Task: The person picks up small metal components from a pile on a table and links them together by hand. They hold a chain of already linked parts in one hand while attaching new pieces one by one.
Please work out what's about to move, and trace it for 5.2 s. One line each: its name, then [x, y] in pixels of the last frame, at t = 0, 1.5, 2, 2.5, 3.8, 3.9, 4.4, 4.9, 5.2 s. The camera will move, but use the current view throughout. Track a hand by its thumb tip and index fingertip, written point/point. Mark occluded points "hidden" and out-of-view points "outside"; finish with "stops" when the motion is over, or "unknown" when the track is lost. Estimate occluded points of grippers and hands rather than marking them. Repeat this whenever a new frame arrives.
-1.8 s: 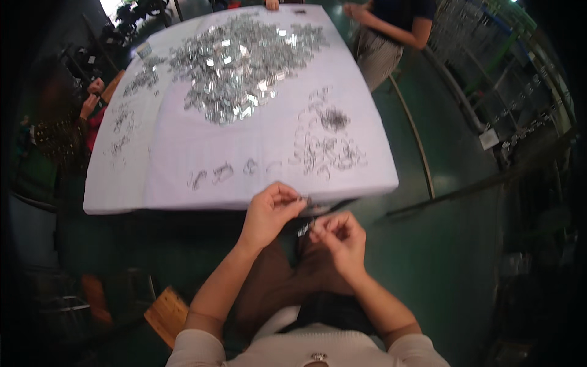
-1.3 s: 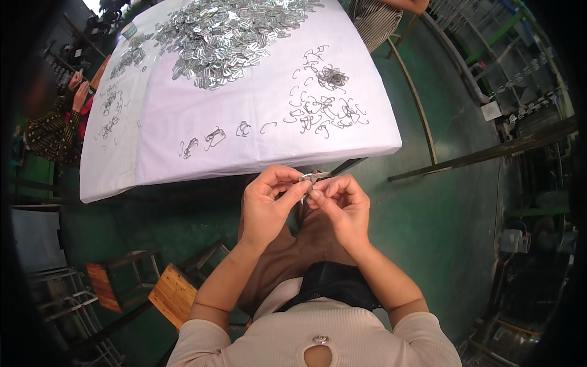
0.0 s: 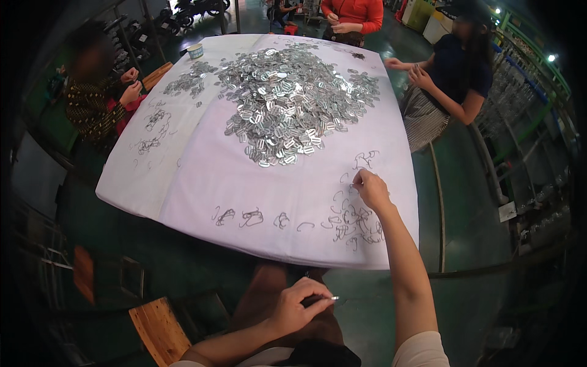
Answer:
tangled clump of wire hooks: [371, 188] [371, 188] [371, 188] [371, 188] [367, 190] [367, 202] [368, 208] stops
silver metal buckle: hidden hidden hidden [341, 267] [336, 319] stops
left hand: [329, 301]/[326, 296] [306, 233]/[305, 226] [287, 157]/[281, 152] [335, 269]/[335, 265] [329, 321]/[332, 315] stops
right hand: [355, 185]/[359, 181] [356, 317]/[371, 326] [354, 312]/[369, 318] [348, 302]/[360, 308] [376, 190]/[376, 186] [377, 200]/[375, 194] [361, 173]/[362, 170] [350, 190]/[353, 187] [360, 190]/[359, 191]

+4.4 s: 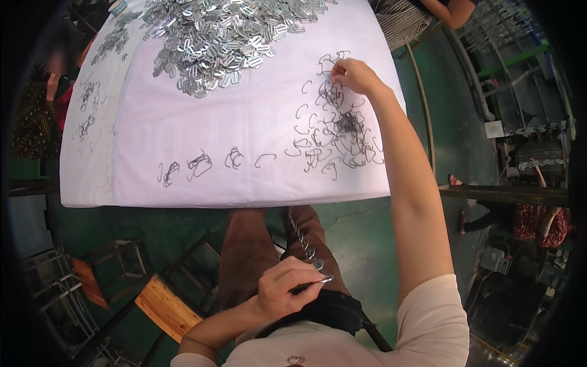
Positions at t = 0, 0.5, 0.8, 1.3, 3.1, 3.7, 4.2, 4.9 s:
chain of linked metal buckles: [307, 248] [308, 251] [309, 252] [329, 247] outside outside outside outside
right hand: [334, 80]/[335, 77] [323, 102]/[326, 97] [334, 101]/[333, 103] [354, 278]/[368, 270] unknown

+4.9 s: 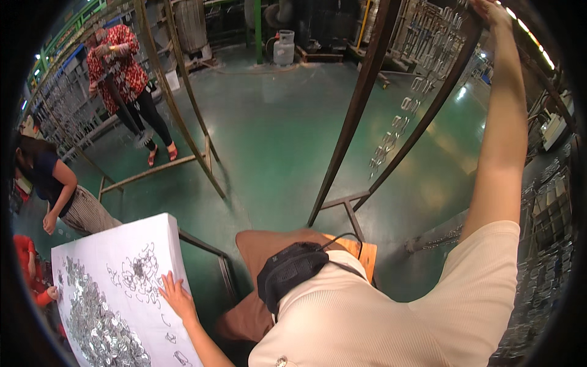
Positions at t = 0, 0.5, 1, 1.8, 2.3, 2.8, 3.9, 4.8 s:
chain of linked metal buckles: [417, 106] [413, 119] [413, 119] [413, 119] [413, 119] hidden hidden hidden
chain of linked metal buckles: hidden hidden hidden hidden hidden [225, 176] [132, 308] [140, 339]
tangled clump of wire hooks: [139, 267] [139, 267] [139, 267] [139, 267] [139, 267] [139, 267] [139, 267] [150, 290]
silver metal buckle: hidden hidden hidden hidden hidden hidden [121, 317] [138, 339]
left hand: [180, 289]/[180, 283] [161, 353]/[186, 300] outside/[185, 289] [165, 358]/[144, 271] [209, 264]/[202, 246] [150, 331]/[142, 331] [119, 319]/[117, 319] [139, 342]/[135, 342]
right hand: outside [456, 104]/[460, 105] [386, 176]/[391, 167] [389, 170]/[390, 171] [383, 181]/[383, 180] [228, 171]/[227, 170] [133, 307]/[133, 304] [149, 283]/[145, 280]

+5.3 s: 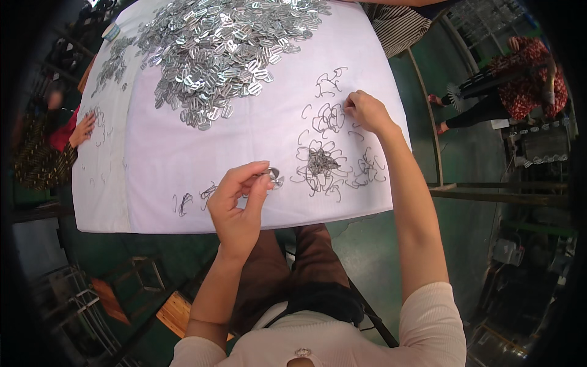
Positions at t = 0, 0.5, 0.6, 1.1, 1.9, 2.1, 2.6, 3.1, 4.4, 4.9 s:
chain of linked metal buckles: [274, 177] [293, 170] [295, 172] [310, 173] [306, 183] [300, 191] [297, 179] [265, 175] [286, 180] [326, 185]
left hand: [264, 179]/[262, 164] [285, 175]/[282, 164] [288, 176]/[283, 165] [297, 179]/[296, 170] [237, 111]/[224, 105] [245, 109]/[238, 108] [292, 168]/[294, 158] [251, 173]/[254, 159] [283, 186]/[277, 178] [222, 74]/[210, 64]
right hand: [345, 111]/[348, 108] [318, 161]/[324, 154] [314, 169]/[321, 161] [324, 172]/[334, 170] [319, 187]/[327, 187] [310, 191]/[317, 191] [304, 186]/[309, 187] [342, 111]/[339, 109] [299, 177]/[297, 169] [335, 184]/[334, 176]

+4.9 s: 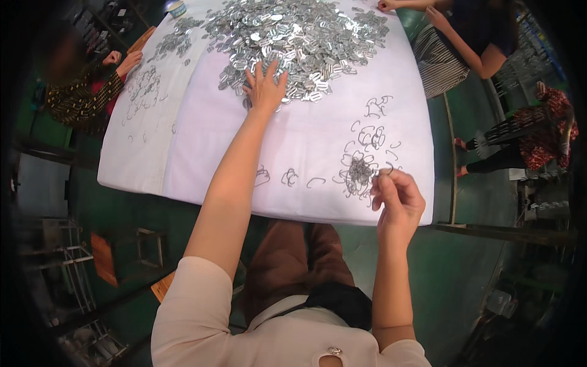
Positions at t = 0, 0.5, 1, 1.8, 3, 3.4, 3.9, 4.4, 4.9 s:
chain of linked metal buckles: [374, 179] [389, 208] [388, 242] [379, 194] [319, 167] [355, 245] [340, 294] [345, 292] [366, 272]
silver metal buckle: hidden hidden hidden [356, 109] [307, 160] [339, 272] [340, 294] hidden hidden
left hand: [288, 77]/[278, 66] [324, 140]/[324, 123] [343, 114]/[345, 110] [356, 114]/[354, 106] [295, 161]/[298, 151] [343, 278]/[341, 256] [330, 296]/[336, 291] [337, 291]/[338, 288] [307, 146]/[303, 139]
right hand: [382, 179]/[381, 173] [402, 213]/[403, 207] [399, 251]/[402, 248] [382, 198]/[380, 193] [379, 126]/[377, 123] [379, 130]/[377, 127] [376, 250]/[374, 244] [356, 298]/[367, 297] [373, 286]/[382, 287]

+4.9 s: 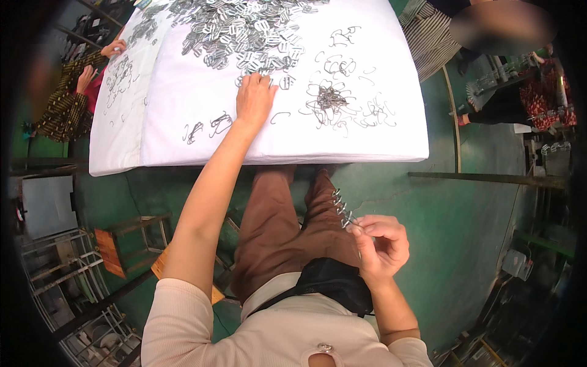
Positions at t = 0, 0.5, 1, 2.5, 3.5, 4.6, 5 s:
chain of linked metal buckles: [343, 210] [326, 205] [321, 209] [320, 214] [325, 201] [317, 202] [314, 192]
silver metal buckle: hidden [312, 164] [318, 206] [320, 213] hidden hidden hidden
left hand: [272, 87]/[267, 82] [307, 163]/[309, 156] [311, 210]/[313, 202] [313, 218]/[310, 211] [275, 88]/[272, 80] [309, 209]/[313, 201] [311, 212]/[312, 203]
right hand: [356, 230]/[367, 229] [337, 213]/[344, 216] [326, 219]/[330, 217] [343, 218]/[342, 217] [332, 212]/[334, 209] [366, 122]/[365, 114] [359, 77]/[358, 68]

